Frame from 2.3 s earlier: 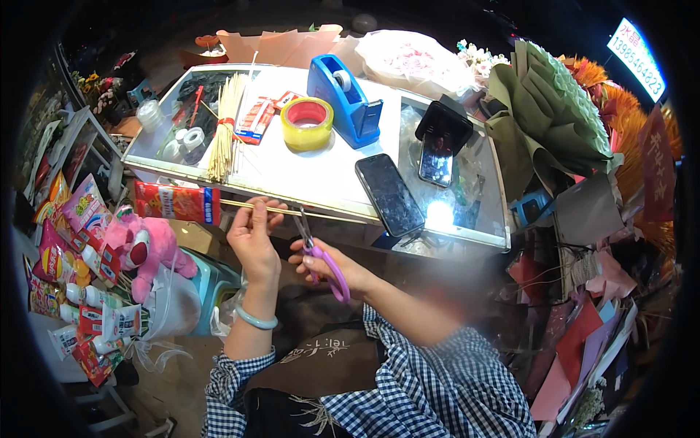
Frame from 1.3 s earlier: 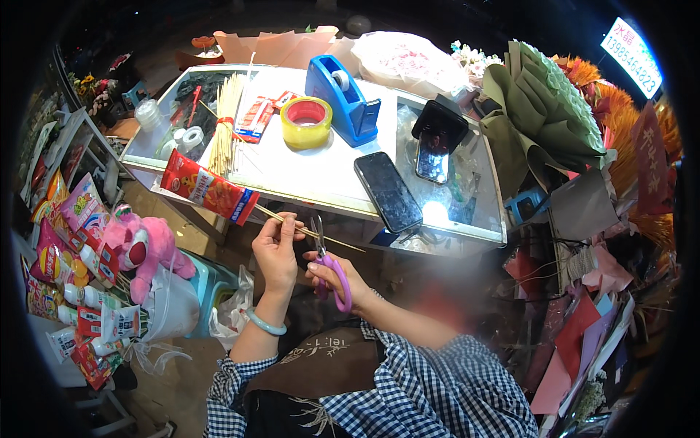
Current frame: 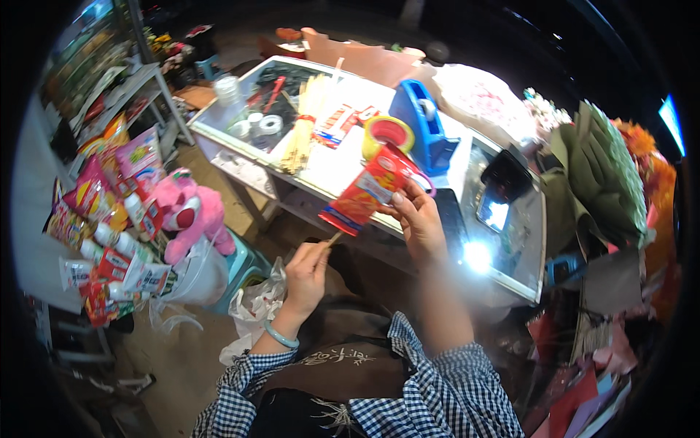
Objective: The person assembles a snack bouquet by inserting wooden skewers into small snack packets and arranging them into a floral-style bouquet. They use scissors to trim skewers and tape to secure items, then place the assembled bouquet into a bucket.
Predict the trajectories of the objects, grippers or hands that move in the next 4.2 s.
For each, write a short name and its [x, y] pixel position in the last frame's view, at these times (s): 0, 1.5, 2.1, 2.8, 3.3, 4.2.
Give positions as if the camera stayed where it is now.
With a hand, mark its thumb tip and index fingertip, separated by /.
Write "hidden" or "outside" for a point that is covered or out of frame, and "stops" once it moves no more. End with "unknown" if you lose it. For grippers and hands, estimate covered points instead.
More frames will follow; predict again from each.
red snack packet on skewers: [369, 191] [262, 137] [199, 109] [145, 196] [138, 204] [148, 227]
left hand: [327, 251]/[328, 242] [193, 254]/[180, 244] [199, 277]/[192, 267] [221, 267]/[213, 260] [227, 271]/[221, 264] [236, 273]/[228, 263]
right hand: [395, 195]/[390, 176] [255, 154]/[255, 147] [198, 124]/[196, 121] [155, 211]/[154, 210] [144, 198]/[138, 189] [150, 228]/[144, 224]

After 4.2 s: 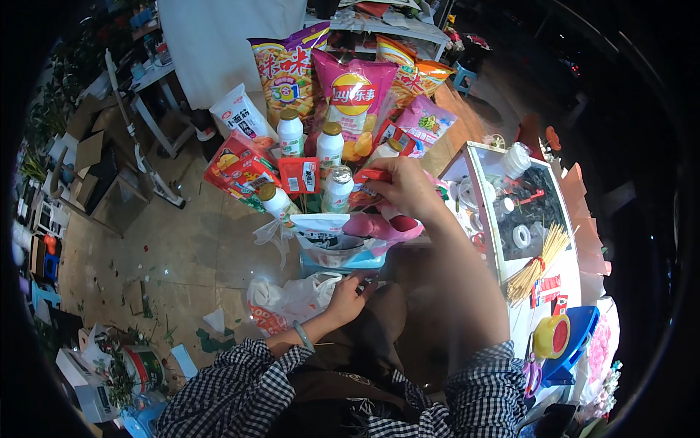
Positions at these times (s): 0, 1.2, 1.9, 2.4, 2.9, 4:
small red square packet: [559, 306] hidden hidden hidden hidden [434, 335]
left hand: [372, 286]/[376, 272] [385, 318]/[390, 308] [408, 372]/[413, 370] [428, 372]/[434, 368] [478, 343]/[485, 331] [440, 337]/[441, 329]
right hand: [369, 187]/[366, 175] [577, 215]/[571, 212] [546, 299]/[554, 297] [575, 295]/[582, 284] [496, 340]/[517, 318] [527, 271]/[537, 271]

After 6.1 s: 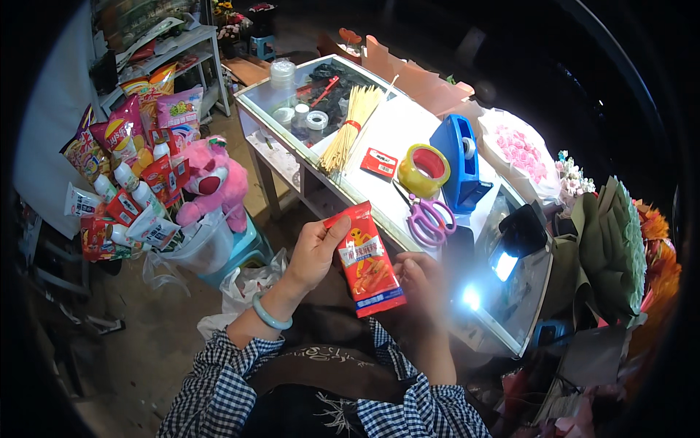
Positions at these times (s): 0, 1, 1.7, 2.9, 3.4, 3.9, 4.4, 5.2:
red snack packet with blue stripe: [363, 260] [294, 223] [277, 222] [404, 222] stops
wooden skewer: hidden hidden [369, 208] [358, 205] [324, 221] [324, 219] [312, 243] [286, 278]
left hand: [350, 221]/[361, 229] [312, 251]/[323, 249] [292, 257]/[290, 246] [343, 322]/[364, 318] unknown
right hand: [408, 264]/[398, 253] [350, 236]/[347, 238] [377, 276]/[371, 288] [376, 305]/[375, 304] [359, 318]/[358, 315] [360, 319]/[361, 316] [376, 309]/[378, 303] [465, 156]/[468, 154]

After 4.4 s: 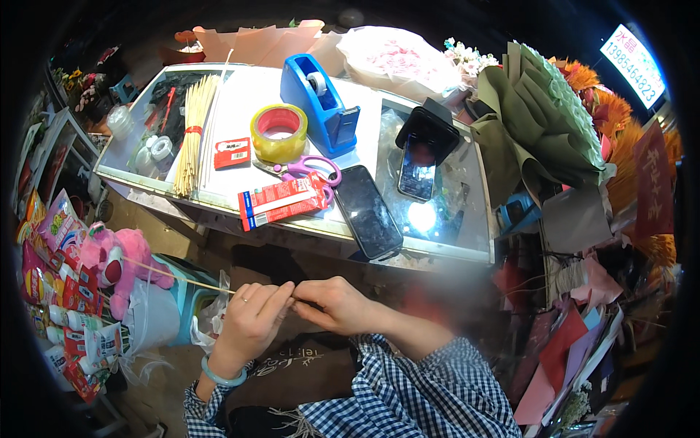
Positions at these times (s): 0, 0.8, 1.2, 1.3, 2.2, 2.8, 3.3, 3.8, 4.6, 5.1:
wooden skewer: [197, 283] [198, 328] [206, 332] [207, 334] [214, 335] [200, 329] [200, 321] hidden hidden [258, 291]
left hand: [289, 303]/[290, 284] [284, 299]/[282, 292] [295, 300]/[294, 293] [297, 299]/[297, 289] [282, 287]/[289, 262] [263, 288]/[266, 280] [270, 288]/[269, 282] [255, 217]/[254, 213] [271, 228]/[260, 202] [257, 223]/[275, 224]
right hand: [296, 310]/[296, 301] [322, 92]/[327, 88] [357, 97]/[361, 87] [354, 119]/[356, 116] [295, 279]/[300, 280] [281, 282]/[274, 269] [287, 279]/[283, 275] [271, 206]/[265, 207] [274, 212]/[275, 218] [269, 221]/[271, 223]

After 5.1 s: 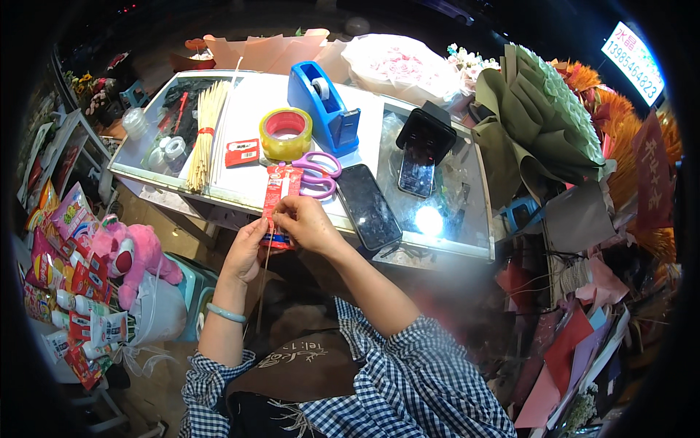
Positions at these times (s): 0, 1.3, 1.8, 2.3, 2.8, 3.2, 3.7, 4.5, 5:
red snack packet with blue stripe: [281, 203] [277, 196] [277, 194] [273, 201] [283, 204] [290, 209] [180, 194] [184, 202] [169, 193]
wooden skewer: [264, 283] [256, 297] [257, 296] [255, 301] [254, 299] [256, 307] [205, 289] [216, 290] [228, 267]
wooden skewer: hidden hidden hidden hidden hidden hidden hidden [255, 207] [269, 246]
left hand: [265, 217]/[281, 220] [265, 228]/[274, 229] [268, 229]/[275, 227] [263, 223]/[270, 221] [262, 221]/[275, 227] [269, 229]/[285, 226] [177, 224]/[183, 209] [173, 219]/[181, 200] [162, 208]/[167, 189]
right hand: [275, 216]/[277, 218] [267, 227]/[273, 214] [271, 227]/[274, 211] [288, 226]/[291, 216] [294, 233]/[293, 227] [291, 237]/[289, 220] [212, 159]/[226, 157] [307, 208]/[313, 216] [345, 298]/[346, 302]

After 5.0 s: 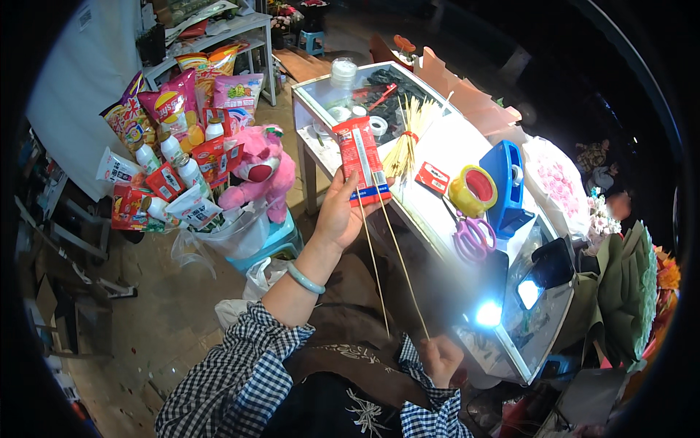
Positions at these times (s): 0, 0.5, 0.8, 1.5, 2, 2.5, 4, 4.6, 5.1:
red snack packet with blue stripe: [362, 161] [370, 163] [376, 163] [402, 176] [417, 183] [420, 179] [393, 180] [413, 203] [413, 210]
wooden skewer: [372, 257] [376, 265] [373, 267] [388, 284] [389, 280] [391, 280] [351, 280] [359, 286] [356, 288]
wooden skewer: [401, 263] [387, 270] [378, 270] [396, 267] [408, 258] [405, 252] [370, 279] [377, 287] [371, 292]
left hand: [355, 169]/[365, 158] [359, 170]/[372, 159] [368, 175]/[376, 161] [393, 189]/[404, 179] [407, 194]/[420, 185] [409, 194]/[420, 184] [379, 198]/[388, 185] [398, 218]/[408, 205] [398, 223]/[408, 209]
right hand: [429, 342]/[423, 345] [413, 348]/[409, 351] [392, 349]/[392, 347] [394, 305]/[387, 293] [406, 304]/[393, 295] [400, 296]/[388, 285] [524, 213]/[520, 212] [518, 220]/[517, 221] [519, 230]/[520, 228]

